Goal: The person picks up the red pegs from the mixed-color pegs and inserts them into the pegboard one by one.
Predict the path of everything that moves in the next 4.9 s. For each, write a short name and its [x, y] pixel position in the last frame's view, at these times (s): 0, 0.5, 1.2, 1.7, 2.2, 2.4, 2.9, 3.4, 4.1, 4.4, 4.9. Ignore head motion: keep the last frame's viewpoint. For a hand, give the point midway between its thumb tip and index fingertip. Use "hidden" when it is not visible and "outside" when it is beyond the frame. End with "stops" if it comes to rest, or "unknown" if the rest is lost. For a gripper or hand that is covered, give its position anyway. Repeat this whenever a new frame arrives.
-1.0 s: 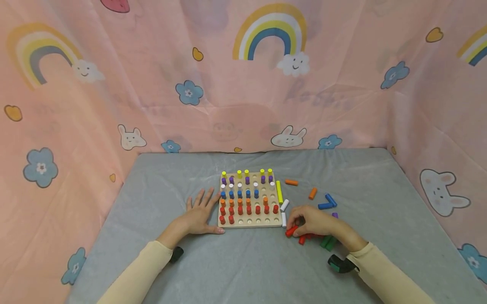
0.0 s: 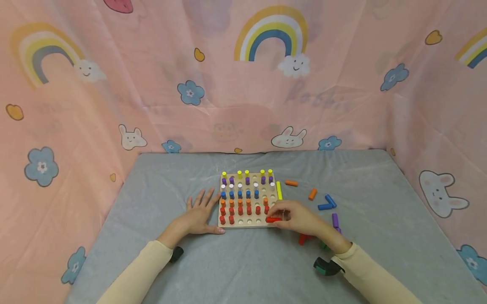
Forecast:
red peg: [273, 220] [262, 218] [253, 216] [248, 215] [243, 214] [242, 214] [241, 216] stops
right hand: [275, 220] [267, 219] [257, 217] [252, 216] [248, 215] [247, 215] [246, 216] [246, 218] [246, 219] [246, 219] [256, 218]

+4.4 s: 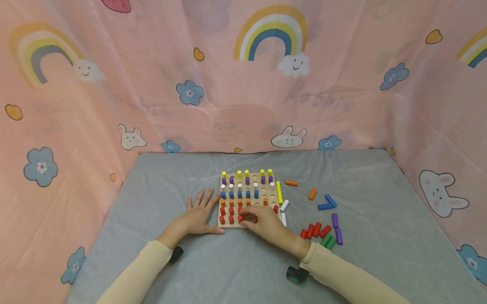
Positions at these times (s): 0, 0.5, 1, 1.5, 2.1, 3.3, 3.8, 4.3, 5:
red peg: [304, 234] [304, 234] [304, 234] [304, 234] [301, 237] [298, 235] [290, 232] [282, 229] [270, 217]
right hand: [246, 219] [256, 218] [282, 220] [300, 229] [305, 237] [302, 235] [294, 231] [286, 228] [273, 217]

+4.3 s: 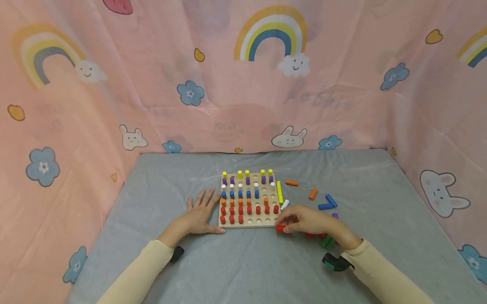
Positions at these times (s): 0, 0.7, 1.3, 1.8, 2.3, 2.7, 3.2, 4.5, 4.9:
red peg: [282, 228] [270, 216] [263, 213] [257, 214] [252, 213] [252, 214] [250, 216] stops
right hand: [286, 228] [273, 217] [267, 214] [261, 215] [257, 214] [256, 214] [254, 216] [254, 217] [258, 216]

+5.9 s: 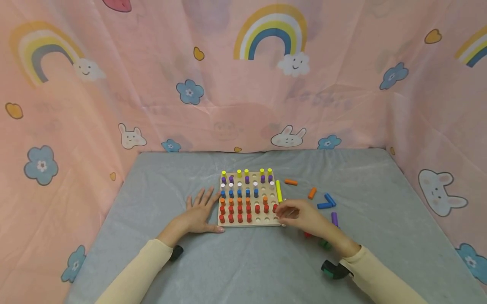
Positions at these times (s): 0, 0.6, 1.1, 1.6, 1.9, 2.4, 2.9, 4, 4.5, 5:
red peg: [307, 234] [307, 234] [307, 234] [309, 230] [306, 228] [303, 227] [302, 223] [280, 218] [273, 213] [268, 211]
right hand: [283, 216] [303, 222] [311, 229] [312, 230] [311, 229] [308, 227] [307, 222] [284, 218] [277, 214] [271, 211]

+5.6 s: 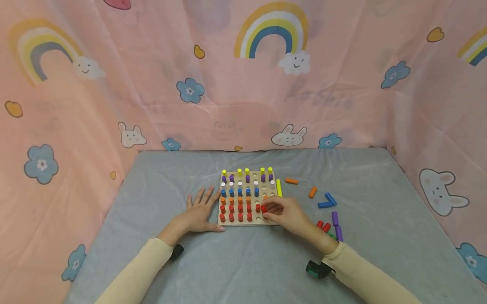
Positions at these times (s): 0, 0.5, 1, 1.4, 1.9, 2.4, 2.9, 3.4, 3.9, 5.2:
right hand: [268, 210] [264, 212] [263, 214] [263, 215] [264, 216] [263, 216] [266, 214] [275, 208] [286, 207] [315, 222]

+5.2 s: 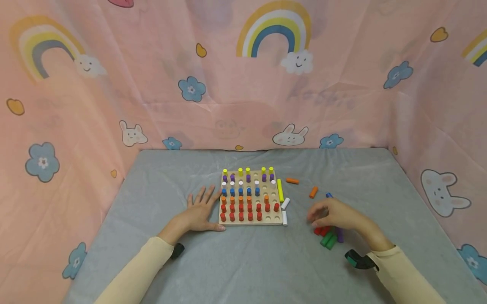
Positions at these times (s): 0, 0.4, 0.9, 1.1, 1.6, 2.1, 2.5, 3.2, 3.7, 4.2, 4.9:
red peg: [318, 230] [319, 228] [315, 226] [314, 225] [311, 225] [302, 219] [292, 216] [280, 214] [277, 211] [275, 211] [270, 214]
right hand: [316, 222] [320, 228] [318, 227] [316, 226] [312, 224] [305, 220] [296, 216] [285, 214] [281, 212] [279, 212] [274, 215]

